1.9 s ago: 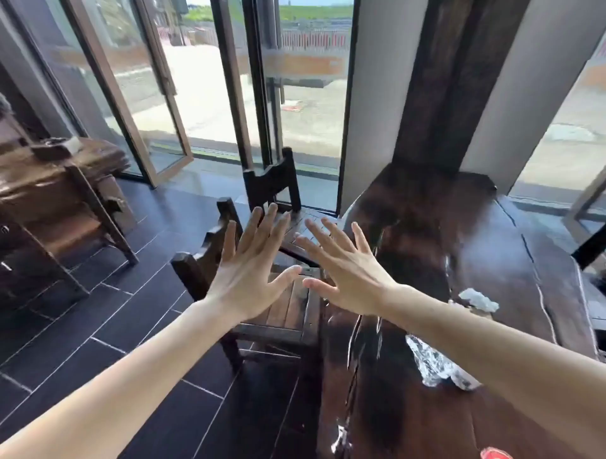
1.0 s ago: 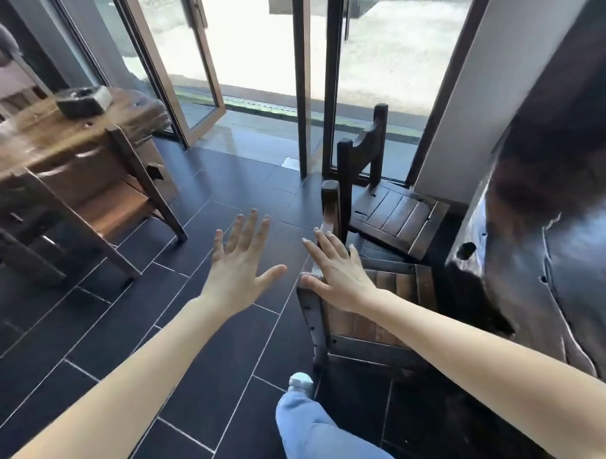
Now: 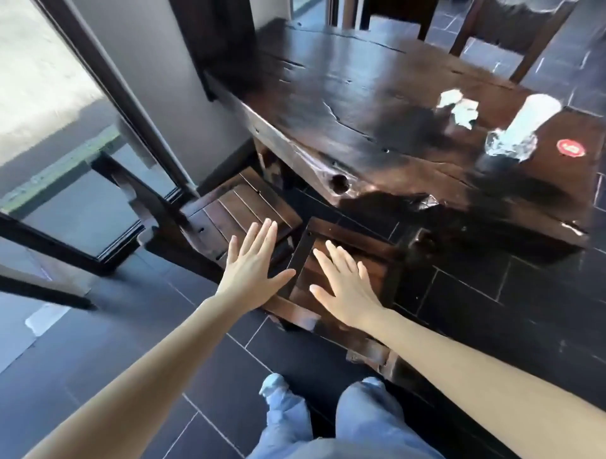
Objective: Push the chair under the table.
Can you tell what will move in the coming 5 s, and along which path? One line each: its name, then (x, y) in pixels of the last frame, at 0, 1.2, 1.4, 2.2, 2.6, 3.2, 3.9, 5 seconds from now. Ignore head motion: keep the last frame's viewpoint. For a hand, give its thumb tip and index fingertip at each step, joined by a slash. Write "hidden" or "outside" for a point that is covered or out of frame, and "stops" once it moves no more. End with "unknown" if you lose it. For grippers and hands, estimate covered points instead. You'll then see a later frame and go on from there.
dark wooden chair: (327, 308) (335, 299) (340, 284) (342, 269) (338, 270) (336, 273) (344, 260) (352, 265)
left hand: (292, 266)/(273, 218) (248, 294)/(258, 273) (246, 276)/(264, 251) (258, 245)/(268, 228) (255, 254)/(264, 238) (256, 261)/(271, 239) (270, 232)/(281, 213) (244, 269)/(233, 232)
right hand: (313, 280)/(318, 246) (382, 341)/(396, 338) (384, 320)/(394, 319) (374, 312)/(399, 297) (380, 317)/(399, 300) (386, 303)/(401, 299) (393, 282)/(406, 275) (275, 246)/(278, 226)

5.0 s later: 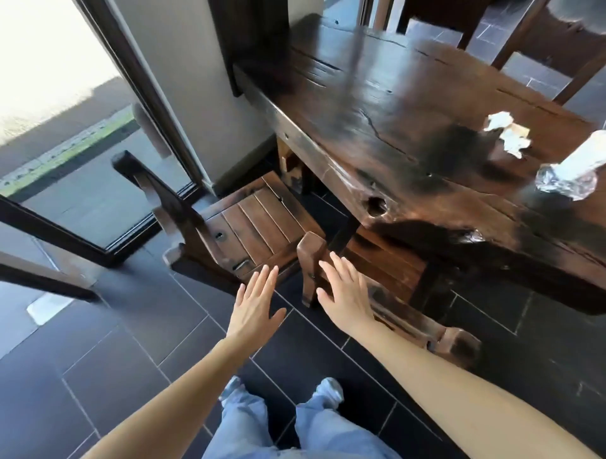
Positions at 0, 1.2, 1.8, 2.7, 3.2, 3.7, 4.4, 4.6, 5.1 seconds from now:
dark wooden chair: (232, 237) (233, 229) (234, 225) (235, 215) (247, 203) (255, 195) (260, 197) (263, 192) (262, 191)
left hand: (282, 306)/(274, 264) (135, 217)/(121, 169) (145, 210)/(167, 184) (144, 172)/(159, 161) (165, 164)/(182, 151) (177, 162)/(192, 148) (177, 184)/(195, 167) (194, 175)/(208, 160) (192, 174)/(207, 157)
right hand: (319, 284)/(322, 260) (166, 272)/(168, 251) (177, 263)/(185, 237) (192, 259)/(209, 243) (220, 241)/(235, 224) (240, 233)/(256, 215) (271, 239)/(284, 219) (280, 232)/(290, 215) (277, 232)/(291, 207)

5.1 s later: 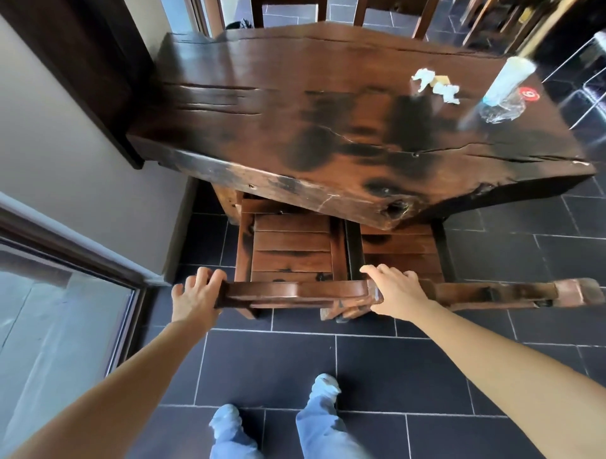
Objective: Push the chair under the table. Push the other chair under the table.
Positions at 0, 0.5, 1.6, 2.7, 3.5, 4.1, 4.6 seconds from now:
dark wooden chair: (421, 270) (421, 270) (431, 278) (425, 277) (489, 254) stops
dark wooden chair: (292, 265) (300, 264) (308, 268) (304, 262) (330, 240) stops
left hand: (221, 309)/(224, 277) (296, 307)/(295, 267) (392, 305)/(380, 283) (391, 306)/(380, 285) (596, 320)/outside outside outside
right hand: (371, 304)/(362, 268) (400, 314)/(383, 266) (400, 308)/(407, 277) (396, 300)/(401, 271) (593, 319)/outside outside outside

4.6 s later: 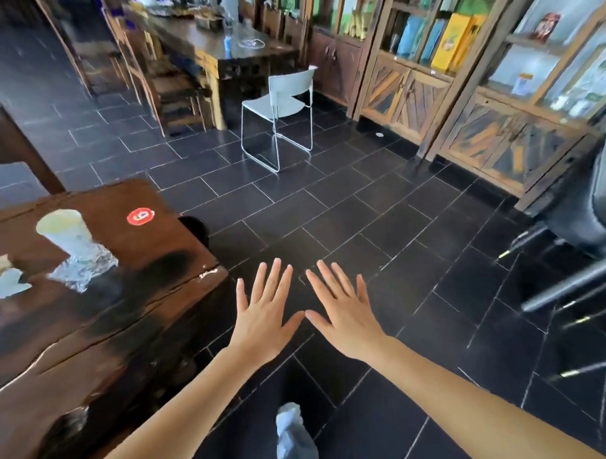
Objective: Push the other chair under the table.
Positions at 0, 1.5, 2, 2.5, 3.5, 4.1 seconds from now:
dark wooden chair: (19, 156) (19, 156) (19, 156) (19, 156) (19, 156) outside
left hand: (302, 305)/(288, 262) (169, 65)/(148, 42) (105, 51)/(81, 37) (25, 58)/outside outside outside
right hand: (306, 308)/(309, 268) (170, 62)/(157, 50) (109, 50)/(91, 39) (28, 61)/(2, 52) outside outside

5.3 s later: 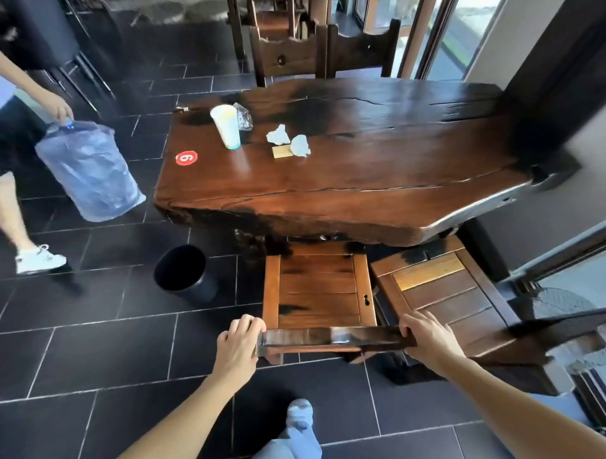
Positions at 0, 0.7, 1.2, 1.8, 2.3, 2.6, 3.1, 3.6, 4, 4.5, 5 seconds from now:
dark wooden chair: (464, 312) (464, 312) (464, 312) (464, 312) (467, 312) (469, 311) (456, 302) (443, 289) (444, 288) (450, 288) (451, 277)
left hand: (257, 357)/(265, 331) (261, 339)/(268, 316) (287, 315)/(280, 309) (548, 358)/(520, 319) (559, 389)/(558, 372) (557, 382)/(558, 376) (498, 368)/(504, 345) (454, 320)/(454, 295) (449, 320)/(447, 297) (455, 324)/(455, 300) (443, 304)/(450, 280)
right hand: (404, 348)/(403, 335) (401, 321)/(399, 307) (404, 307)/(399, 296) (570, 316)/(557, 286) outside outside outside (590, 309)/(588, 280) (601, 317)/(588, 290) outside/(590, 291) (587, 294)/(574, 270)

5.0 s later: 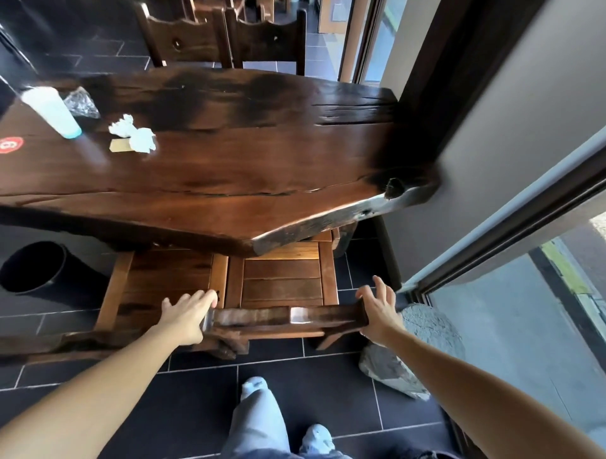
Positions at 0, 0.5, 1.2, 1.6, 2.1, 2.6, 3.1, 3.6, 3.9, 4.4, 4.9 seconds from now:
dark wooden chair: (284, 293) (282, 292) (284, 295) (253, 294) (253, 294) (257, 295) (258, 292) (264, 296) (265, 294) (255, 291) (250, 295)
left hand: (197, 332)/(216, 304) (202, 326)/(213, 297) (120, 380)/(97, 333) (99, 371)/(102, 323) (88, 347)/(100, 320) (173, 363)/(183, 316) (159, 352)/(170, 322) (153, 351)/(170, 323) (153, 349)/(171, 322) (162, 348)/(167, 316) (126, 344)/(129, 323)
right hand: (363, 325)/(359, 298) (364, 321)/(359, 297) (206, 341)/(209, 289) (150, 363)/(137, 317) (157, 361)/(136, 318) (202, 334)/(205, 299) (214, 333)/(207, 301) (221, 345)/(212, 314) (218, 344)/(211, 311) (164, 359)/(168, 313) (162, 353)/(157, 326)

